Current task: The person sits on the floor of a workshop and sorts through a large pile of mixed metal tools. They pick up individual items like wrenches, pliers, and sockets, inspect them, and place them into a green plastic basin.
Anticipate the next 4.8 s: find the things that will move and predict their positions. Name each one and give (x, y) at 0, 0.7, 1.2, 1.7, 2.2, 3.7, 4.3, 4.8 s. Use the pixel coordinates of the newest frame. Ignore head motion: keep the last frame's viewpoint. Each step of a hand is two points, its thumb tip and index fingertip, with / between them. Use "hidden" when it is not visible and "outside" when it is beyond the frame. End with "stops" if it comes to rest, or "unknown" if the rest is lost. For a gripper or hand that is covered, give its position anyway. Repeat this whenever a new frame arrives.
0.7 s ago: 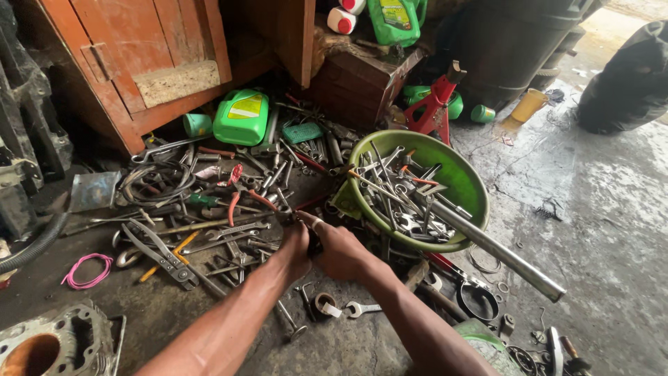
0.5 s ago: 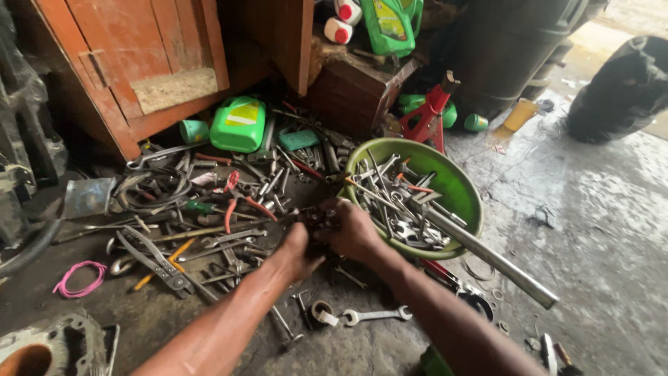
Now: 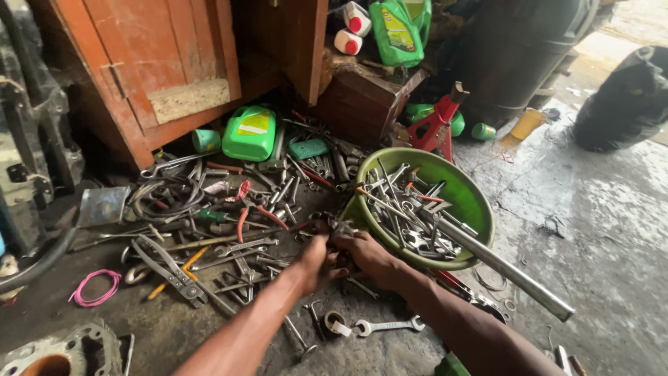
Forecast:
dark striped rag: (336, 249) (321, 253) (324, 249) (336, 248) (340, 255) (370, 271) (402, 272) (423, 225)
short steel socket tool: (332, 226) (319, 227) (323, 218) (328, 219) (331, 222) hidden (350, 239) hidden
left hand: (323, 225)/(344, 236) (308, 227)/(328, 234) (316, 218)/(332, 226) (331, 226)/(331, 231) (335, 228)/(341, 235) (341, 272)/(343, 274) (333, 255)/(326, 251) (349, 234)/(344, 236)
right hand: (338, 234)/(338, 249) (329, 247)/(330, 249) (329, 226)/(322, 229) (348, 222)/(340, 240) (344, 237)/(345, 240) (380, 260)/(378, 256) (396, 223)/(384, 241) (434, 198)/(428, 207)

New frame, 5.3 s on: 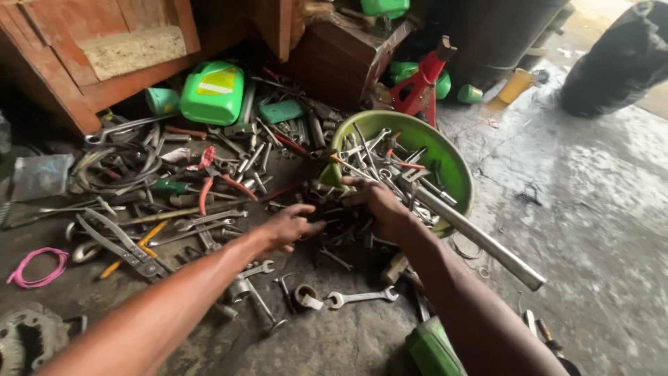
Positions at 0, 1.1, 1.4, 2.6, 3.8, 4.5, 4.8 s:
dark striped rag: (339, 217) (287, 192) (279, 247) (273, 254) (258, 250) (266, 200) (260, 223)
silver open-ended wrench: (362, 297) (362, 297) (362, 297) (281, 217) (288, 220) hidden hidden
left hand: (317, 224)/(312, 217) (270, 161)/(286, 168) (273, 217)/(285, 222) (284, 218)/(292, 222) (258, 223)/(265, 230) (261, 193)/(258, 200) (246, 207)/(245, 216)
right hand: (347, 201)/(340, 183) (341, 183)/(330, 184) (345, 228)/(351, 229) (301, 198)/(301, 222) (305, 245)/(305, 239) (275, 259)/(275, 248) (280, 252)/(280, 234)

